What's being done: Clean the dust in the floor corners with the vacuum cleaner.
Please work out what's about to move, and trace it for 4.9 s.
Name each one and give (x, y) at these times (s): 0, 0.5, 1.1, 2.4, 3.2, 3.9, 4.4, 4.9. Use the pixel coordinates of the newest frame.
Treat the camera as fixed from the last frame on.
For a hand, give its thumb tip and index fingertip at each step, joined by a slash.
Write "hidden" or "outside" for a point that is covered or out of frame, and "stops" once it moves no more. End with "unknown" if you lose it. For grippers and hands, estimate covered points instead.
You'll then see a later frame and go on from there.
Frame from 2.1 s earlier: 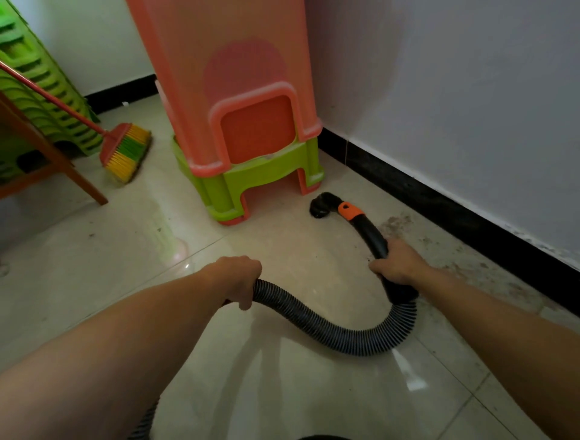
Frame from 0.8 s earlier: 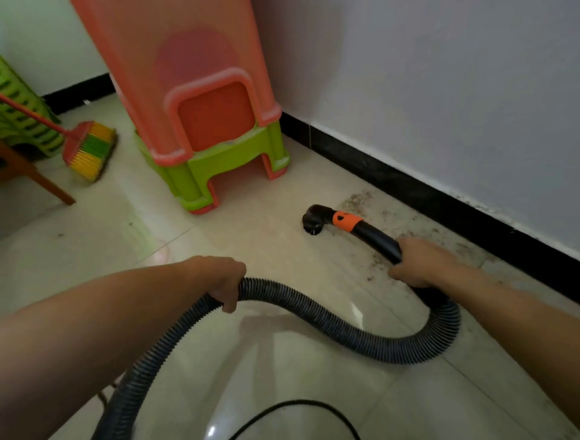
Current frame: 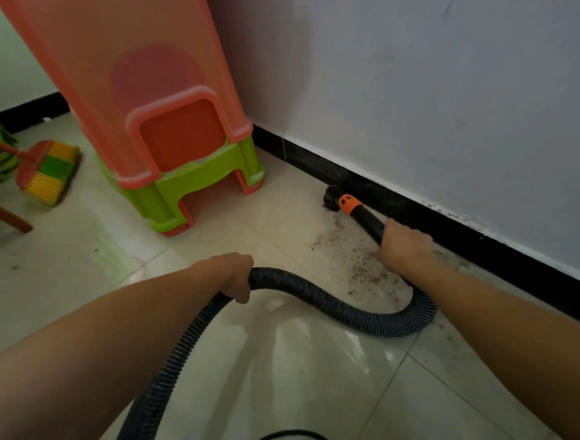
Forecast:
black vacuum hose with orange-collared handle and brush nozzle: (371, 223) (427, 231) (401, 241) (422, 263) (372, 238) (416, 309) (449, 327) (469, 400)
left hand: (243, 298)/(245, 276) (235, 286)/(243, 277) (229, 288)/(239, 276) (247, 298)/(258, 286) (213, 312)/(222, 297) (237, 363)/(247, 353) (249, 390)/(260, 373) (268, 374)/(279, 365)
right hand: (380, 246)/(388, 232) (430, 268)/(440, 257) (401, 282)/(408, 268) (426, 305)/(430, 291) (373, 270)/(386, 259) (438, 358)/(442, 358) (455, 373)/(466, 368) outside

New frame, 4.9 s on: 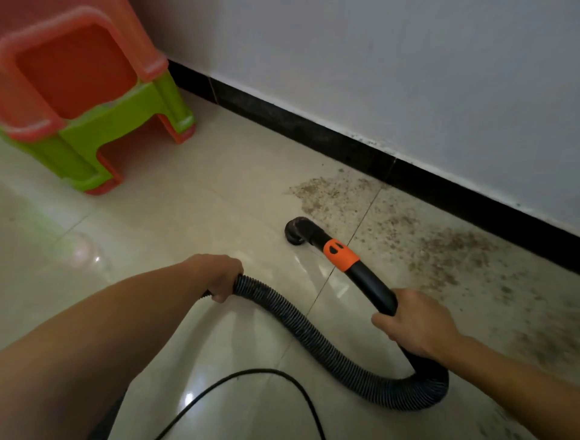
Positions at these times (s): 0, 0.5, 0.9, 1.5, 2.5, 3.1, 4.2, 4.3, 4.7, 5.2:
black vacuum hose with orange-collared handle and brush nozzle: (372, 285) (404, 264) (381, 218) (358, 185) (369, 217) (334, 226) (329, 204) (353, 208) (439, 249) (449, 256)
left hand: (213, 297)/(224, 290) (225, 244)/(230, 242) (185, 259)/(194, 252) (197, 276)/(203, 265) (181, 270)/(190, 258) (172, 283)/(184, 268) (179, 287)/(191, 267) (185, 285)/(197, 265) (245, 262)/(258, 250) (201, 263)/(215, 247)
right hand: (373, 316)/(381, 309) (389, 293)/(394, 294) (372, 239)/(382, 242) (358, 207)/(376, 202) (361, 244)/(370, 243) (338, 257)/(344, 247) (334, 225)/(351, 215) (351, 229)/(371, 222) (427, 269)/(449, 265) (434, 280)/(440, 283)

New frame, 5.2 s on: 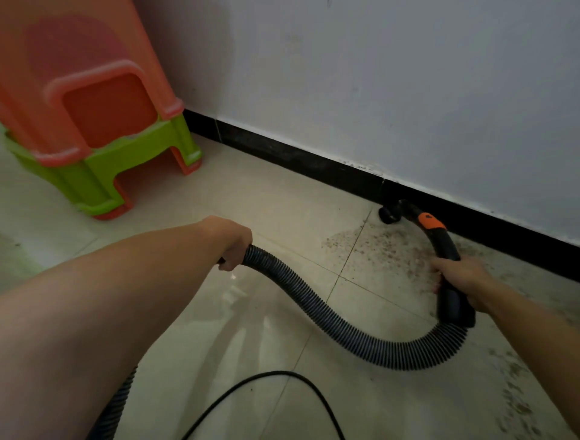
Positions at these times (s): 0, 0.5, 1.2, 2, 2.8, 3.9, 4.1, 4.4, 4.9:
black vacuum hose with orange-collared handle and brush nozzle: (443, 244) (480, 274) (445, 263) (408, 260) (437, 263) (428, 331) (418, 323) (404, 317) (481, 291)
left hand: (219, 268)/(230, 256) (270, 289)/(285, 279) (254, 285)/(267, 271) (240, 297)/(254, 283) (242, 325)/(255, 307) (226, 369)/(232, 353) (235, 365)/(240, 347) (230, 353)/(236, 333) (296, 319)/(298, 297)
right hand: (433, 274)/(439, 276) (472, 306)/(477, 305) (435, 293)/(444, 290) (412, 291)/(415, 285) (444, 299)/(448, 297) (461, 375)/(456, 365) (438, 359)/(432, 347) (421, 350)/(418, 339) (481, 317)/(500, 310)

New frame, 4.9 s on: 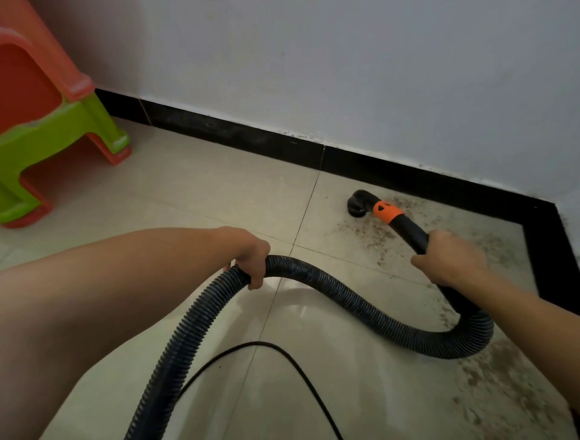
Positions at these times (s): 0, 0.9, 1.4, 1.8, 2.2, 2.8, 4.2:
black vacuum hose with orange-collared handle and brush nozzle: (411, 232) (448, 217) (466, 245) (465, 248) (429, 228) (457, 264) (450, 213)
left hand: (252, 289)/(253, 269) (247, 271)/(251, 256) (254, 263)/(272, 256) (265, 259)/(283, 252) (218, 260)/(239, 250) (253, 273)/(273, 263) (271, 280)/(281, 262)
right hand: (415, 256)/(429, 247) (444, 245)/(461, 240) (464, 281)/(468, 276) (455, 280)/(462, 273) (424, 262)/(428, 253) (456, 299)/(461, 294) (457, 240)/(469, 232)

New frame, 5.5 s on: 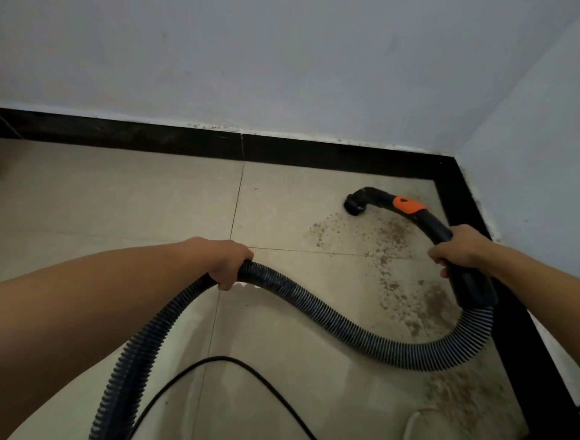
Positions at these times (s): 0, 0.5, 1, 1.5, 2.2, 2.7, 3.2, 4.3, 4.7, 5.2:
black vacuum hose with orange-collared handle and brush nozzle: (434, 228) (420, 251) (378, 245) (319, 189) (374, 203) (464, 26) (361, 75) (205, 197) (198, 352) (333, 321)
left hand: (224, 287)/(242, 270) (226, 316)/(243, 291) (199, 322)/(210, 293) (112, 313)/(122, 299) (137, 345)/(136, 331) (177, 0)/(199, 77) (155, 16)/(146, 81) (220, 123)/(206, 139) (197, 207)/(189, 206) (277, 202)/(275, 201)
right hand: (438, 262)/(442, 255) (438, 285)/(434, 276) (394, 273)/(391, 261) (326, 217)/(331, 204) (380, 240)/(396, 241) (549, 49)/(542, 41) outside/(495, 50) (206, 220)/(232, 221) (201, 374)/(218, 368) (323, 333)/(333, 335)

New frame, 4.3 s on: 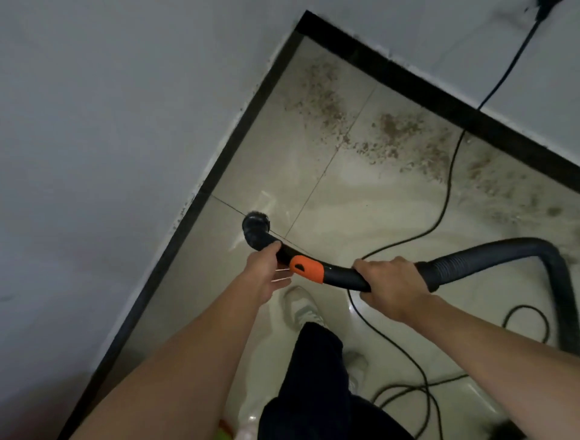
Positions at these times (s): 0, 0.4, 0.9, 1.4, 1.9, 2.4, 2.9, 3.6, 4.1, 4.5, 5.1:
black vacuum hose with orange-collared handle and brush nozzle: (343, 278) (361, 288) (377, 215) (353, 232) (338, 214) (342, 198) (351, 179) (335, 103) (349, 98) (346, 139) (353, 139)
left hand: (280, 246)/(280, 255) (277, 260)/(278, 266) (271, 194)/(267, 194) (262, 195)/(257, 189) (258, 195)/(257, 185) (254, 195)/(256, 186) (267, 167)/(263, 158) stops
right hand: (360, 283)/(359, 270) (373, 290)/(373, 282) (380, 224)/(384, 220) (351, 242)/(358, 238) (334, 226)/(340, 221) (338, 211)/(344, 207) (340, 188)/(349, 186) (328, 119)/(332, 118) (341, 115)/(348, 114) (342, 156)/(346, 154) (349, 155)/(354, 152)

